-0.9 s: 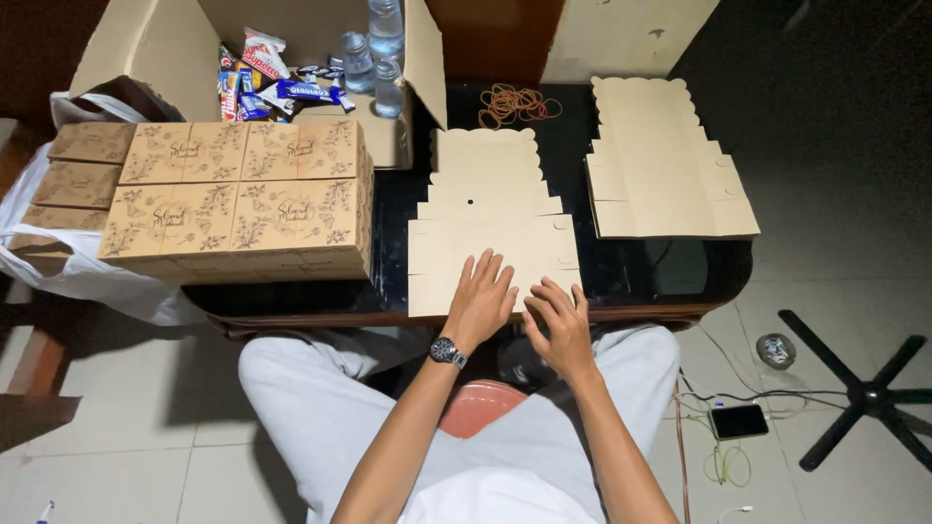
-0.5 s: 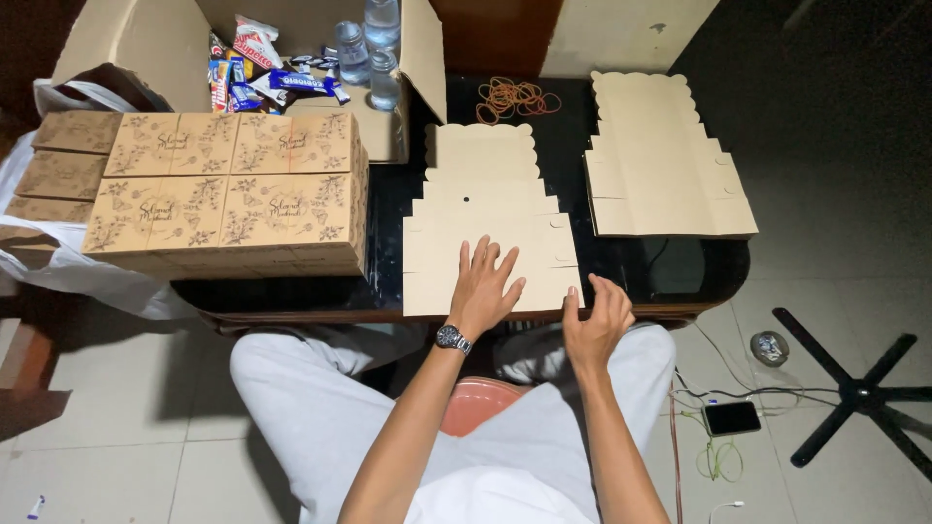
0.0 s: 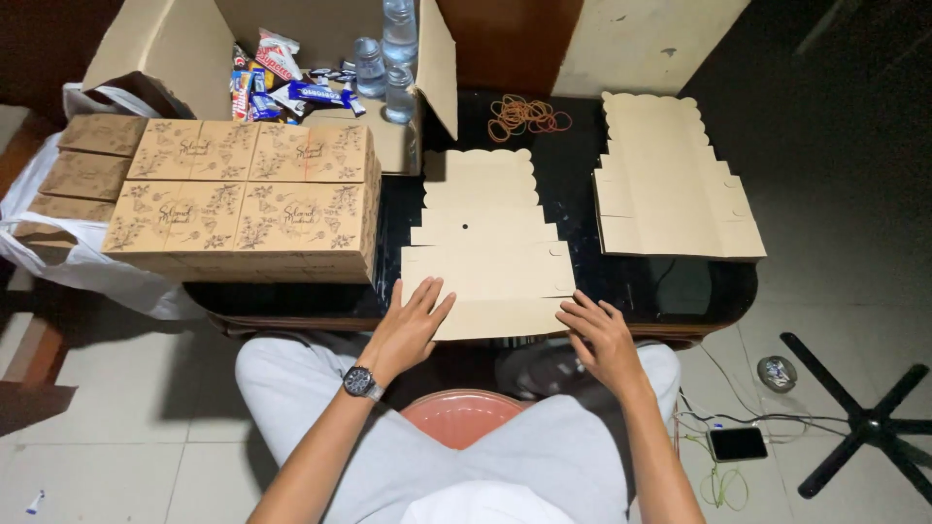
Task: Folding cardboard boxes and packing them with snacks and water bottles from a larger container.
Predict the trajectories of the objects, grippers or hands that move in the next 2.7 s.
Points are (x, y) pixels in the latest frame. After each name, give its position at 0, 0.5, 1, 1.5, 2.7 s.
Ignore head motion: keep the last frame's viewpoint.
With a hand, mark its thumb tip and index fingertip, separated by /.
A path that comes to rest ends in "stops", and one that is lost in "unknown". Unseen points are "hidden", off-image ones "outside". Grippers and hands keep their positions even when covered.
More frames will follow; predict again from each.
brown cardboard box blank: (485, 247) (490, 259) (504, 257) (512, 243) (497, 246)
left hand: (428, 345)/(454, 296) (407, 296)/(428, 284) (437, 346)/(436, 297) (447, 278)/(432, 289) (528, 316)/(531, 293)
right hand: (572, 332)/(556, 317) (559, 333)/(552, 308) (569, 310)/(562, 299) (571, 276)/(578, 261) (561, 280)/(556, 273)

